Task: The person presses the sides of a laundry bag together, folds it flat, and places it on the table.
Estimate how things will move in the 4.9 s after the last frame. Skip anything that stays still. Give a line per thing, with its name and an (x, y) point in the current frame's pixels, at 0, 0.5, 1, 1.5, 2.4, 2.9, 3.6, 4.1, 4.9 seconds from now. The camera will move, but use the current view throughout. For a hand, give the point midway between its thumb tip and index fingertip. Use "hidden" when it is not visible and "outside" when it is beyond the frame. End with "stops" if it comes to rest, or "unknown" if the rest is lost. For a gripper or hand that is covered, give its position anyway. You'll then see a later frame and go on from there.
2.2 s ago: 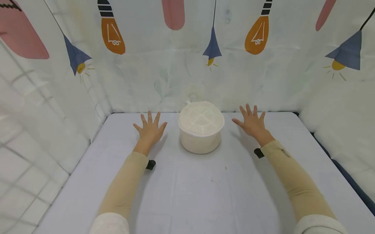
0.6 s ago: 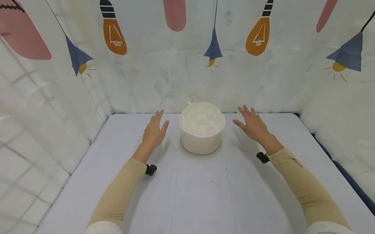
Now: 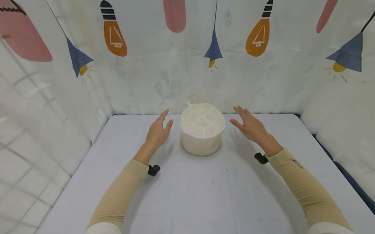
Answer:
left hand: (164, 114) (166, 114) (169, 115) (171, 114) (175, 116) (175, 118) (176, 120) stops
right hand: (228, 114) (225, 116) (222, 115) (220, 117) (218, 120) (216, 120) stops

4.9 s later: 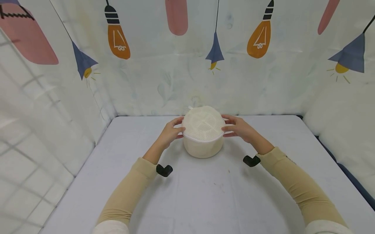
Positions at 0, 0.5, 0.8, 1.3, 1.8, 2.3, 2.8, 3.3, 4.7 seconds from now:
left hand: (178, 123) (178, 124) (178, 124) (179, 126) (179, 126) (179, 127) (179, 128) stops
right hand: (216, 123) (216, 124) (216, 124) (216, 126) (216, 127) (215, 128) (215, 129) stops

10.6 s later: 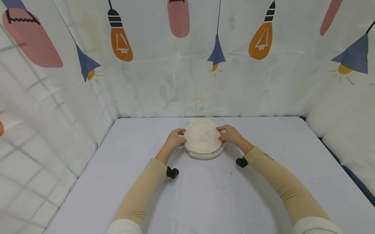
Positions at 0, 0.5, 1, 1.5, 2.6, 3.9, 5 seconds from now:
left hand: (180, 136) (180, 136) (180, 135) (180, 135) (187, 134) (188, 137) unknown

